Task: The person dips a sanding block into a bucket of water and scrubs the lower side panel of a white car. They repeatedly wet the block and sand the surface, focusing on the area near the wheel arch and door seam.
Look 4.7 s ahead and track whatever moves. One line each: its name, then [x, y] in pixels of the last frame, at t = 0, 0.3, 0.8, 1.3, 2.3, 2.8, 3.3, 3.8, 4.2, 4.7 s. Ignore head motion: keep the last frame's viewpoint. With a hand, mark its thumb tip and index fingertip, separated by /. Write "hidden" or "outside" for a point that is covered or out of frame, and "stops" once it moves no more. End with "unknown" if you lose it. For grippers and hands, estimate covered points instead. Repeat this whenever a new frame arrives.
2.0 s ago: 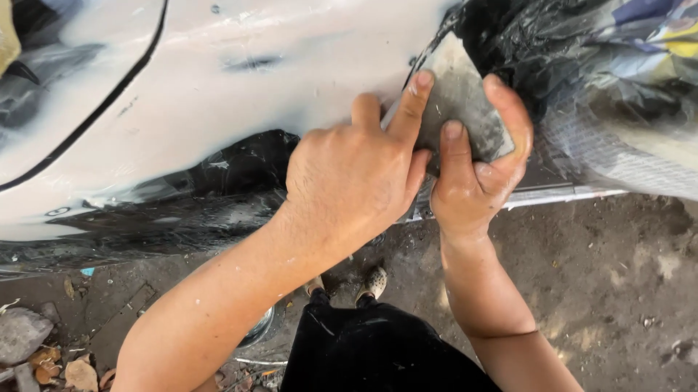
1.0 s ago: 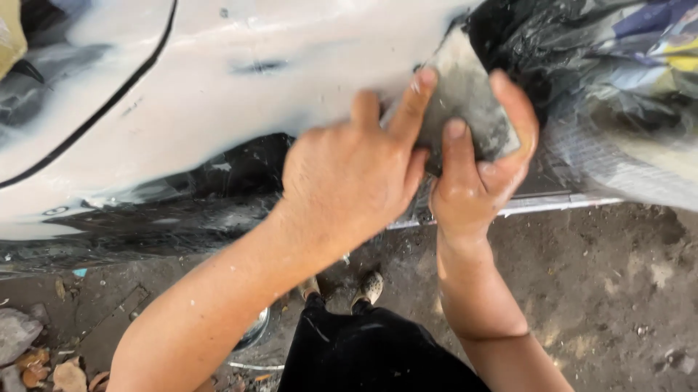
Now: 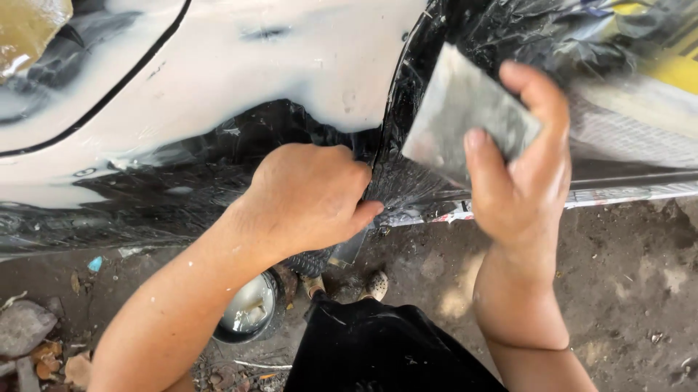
gray square scraper: [467, 118] [464, 76] [405, 184] [462, 207] [251, 313] hidden hidden hidden hidden hidden
black sanding block: [312, 261] [278, 260] [272, 253] [332, 280] [199, 357] [204, 371] [204, 331] [238, 312] [139, 337] [251, 300]
yellow-backed sandpaper sheet: [26, 30] [26, 30] [26, 30] [26, 30] hidden hidden hidden hidden [115, 304] [155, 371]
left hand: [369, 204]/[330, 200] [345, 214]/[317, 194] [338, 208]/[335, 145] [390, 223]/[379, 169] [201, 365]/[195, 366] [199, 372]/[196, 371] [196, 334]/[191, 326] [234, 306]/[223, 293] [127, 328]/[133, 309] [147, 380]/[153, 368]
right hand: [485, 136]/[514, 92] [478, 82]/[509, 31] [414, 195]/[420, 156] [469, 224]/[484, 184] [256, 307]/[256, 300] [246, 324]/[241, 303] [148, 297]/[147, 276] unknown

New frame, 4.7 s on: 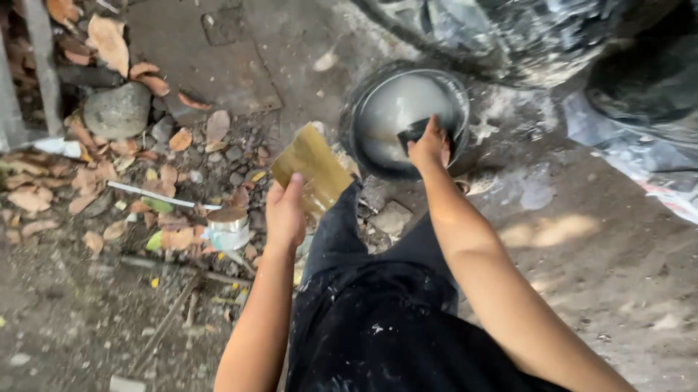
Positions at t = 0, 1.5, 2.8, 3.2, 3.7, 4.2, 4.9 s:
black sanding block: [419, 135] [400, 147] [513, 187] outside hidden hidden hidden
yellow-backed sandpaper sheet: [312, 169] [400, 147] [515, 188] outside hidden hidden hidden
left hand: [298, 174]/[303, 160] [393, 146]/[390, 136] [508, 146]/[490, 162] unknown
right hand: [410, 139]/[435, 109] [404, 159]/[406, 126] [524, 179]/[520, 164] outside unknown

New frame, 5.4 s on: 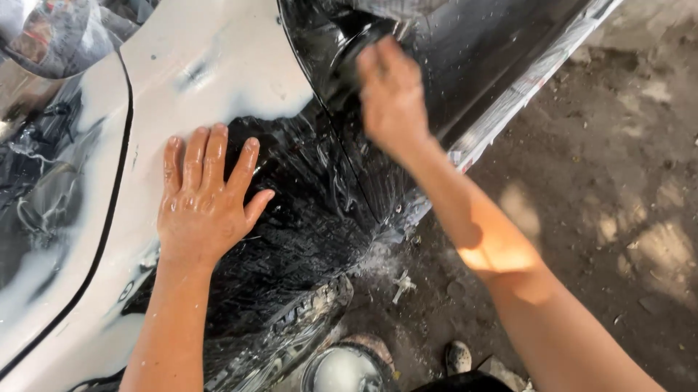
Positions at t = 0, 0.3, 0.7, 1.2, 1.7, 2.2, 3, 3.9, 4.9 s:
black sanding block: [369, 63] [398, 50] [315, 35] [331, 74] hidden hidden hidden hidden hidden
yellow-backed sandpaper sheet: [369, 63] [398, 50] [315, 35] [331, 74] hidden hidden hidden hidden hidden
right hand: [366, 87]/[357, 54] [383, 78]/[387, 46] [310, 68]/[304, 32] [328, 84]/[313, 59] [298, 55]/[296, 14] [298, 53]/[296, 31] unknown

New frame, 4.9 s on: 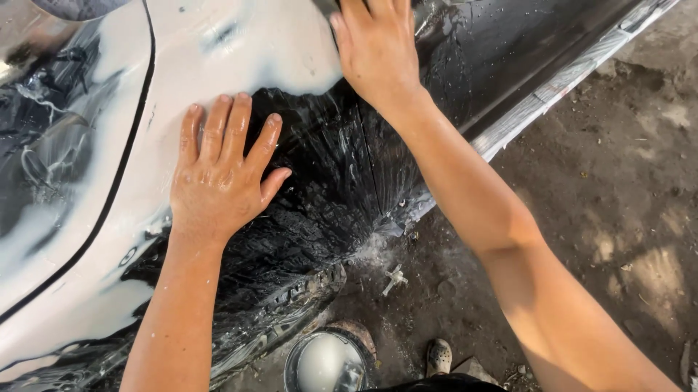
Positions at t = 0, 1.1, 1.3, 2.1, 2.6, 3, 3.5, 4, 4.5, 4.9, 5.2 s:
black sanding block: hidden hidden [390, 112] [466, 224] [460, 245] [465, 247] [409, 91] outside outside outside outside
yellow-backed sandpaper sheet: hidden hidden [390, 112] [466, 224] [460, 245] [465, 247] [409, 91] outside outside outside outside
left hand: [287, 171]/[273, 117] [290, 170]/[274, 122] [285, 168]/[273, 113] [369, 44]/[372, 40] unknown
right hand: [338, 25]/outside [361, 53]/[338, 24] [386, 139]/[373, 117] [462, 218]/[457, 201] [458, 236]/[452, 223] [465, 238]/[458, 225] [406, 108]/[415, 69] [319, 14]/outside [323, 20]/outside [318, 4]/outside [318, 11]/outside

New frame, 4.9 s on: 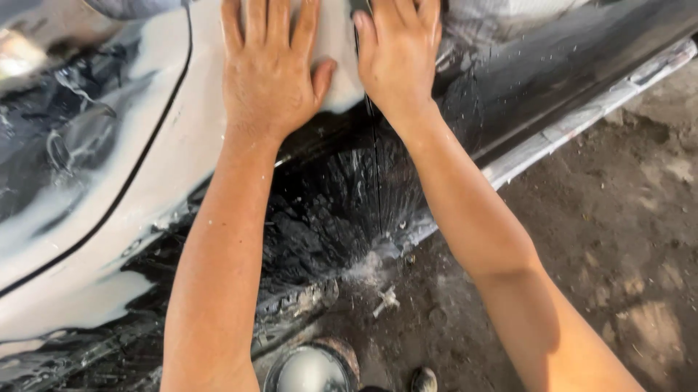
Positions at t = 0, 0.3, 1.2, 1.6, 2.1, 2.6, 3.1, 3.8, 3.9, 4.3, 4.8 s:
black sanding block: [371, 11] [369, 19] [376, 31] [377, 10] [376, 29] [377, 16] [374, 16] [375, 31] [374, 28] [371, 17] [376, 26]
yellow-backed sandpaper sheet: [371, 11] [369, 19] [376, 31] [377, 10] [376, 29] [377, 16] [374, 16] [375, 31] [374, 28] [371, 17] [376, 26]
right hand: [362, 33]/outside [361, 41]/outside [368, 35]/[374, 7] [362, 38]/[377, 1] [368, 43]/outside [370, 33]/[378, 8] [367, 37]/outside [371, 40]/[375, 8] [371, 36]/[375, 0] [367, 37]/[374, 8] [356, 34]/outside

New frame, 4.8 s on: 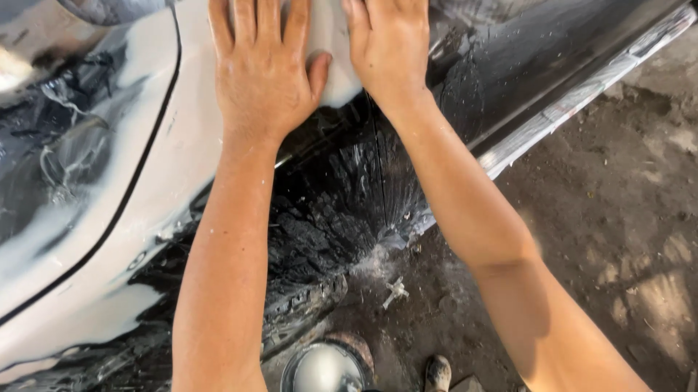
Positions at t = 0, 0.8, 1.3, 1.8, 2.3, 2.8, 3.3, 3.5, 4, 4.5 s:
black sanding block: [365, 17] [374, 30] [400, 76] [266, 53] [228, 85] [306, 86] [314, 96] [299, 146] [324, 101] [154, 165]
yellow-backed sandpaper sheet: [365, 17] [374, 30] [400, 76] [266, 53] [228, 85] [306, 86] [314, 96] [299, 146] [324, 101] [154, 165]
left hand: [320, 60]/outside [317, 68]/[322, 21] [351, 109]/[342, 32] [249, 217]/[188, 141] [209, 238]/[138, 181] [183, 256]/[114, 215] [179, 257]/[111, 216] [179, 257]/[112, 216] [171, 262]/[120, 224] [156, 279]/[97, 244]
right hand: [346, 26]/outside [368, 66]/[373, 28] [380, 111]/[388, 65] [278, 68]/[255, 35] [256, 95]/[242, 69] [286, 138]/[286, 125] [294, 145]/[292, 111] [312, 144]/[313, 139] [284, 149]/[285, 125] [197, 150]/[168, 127]

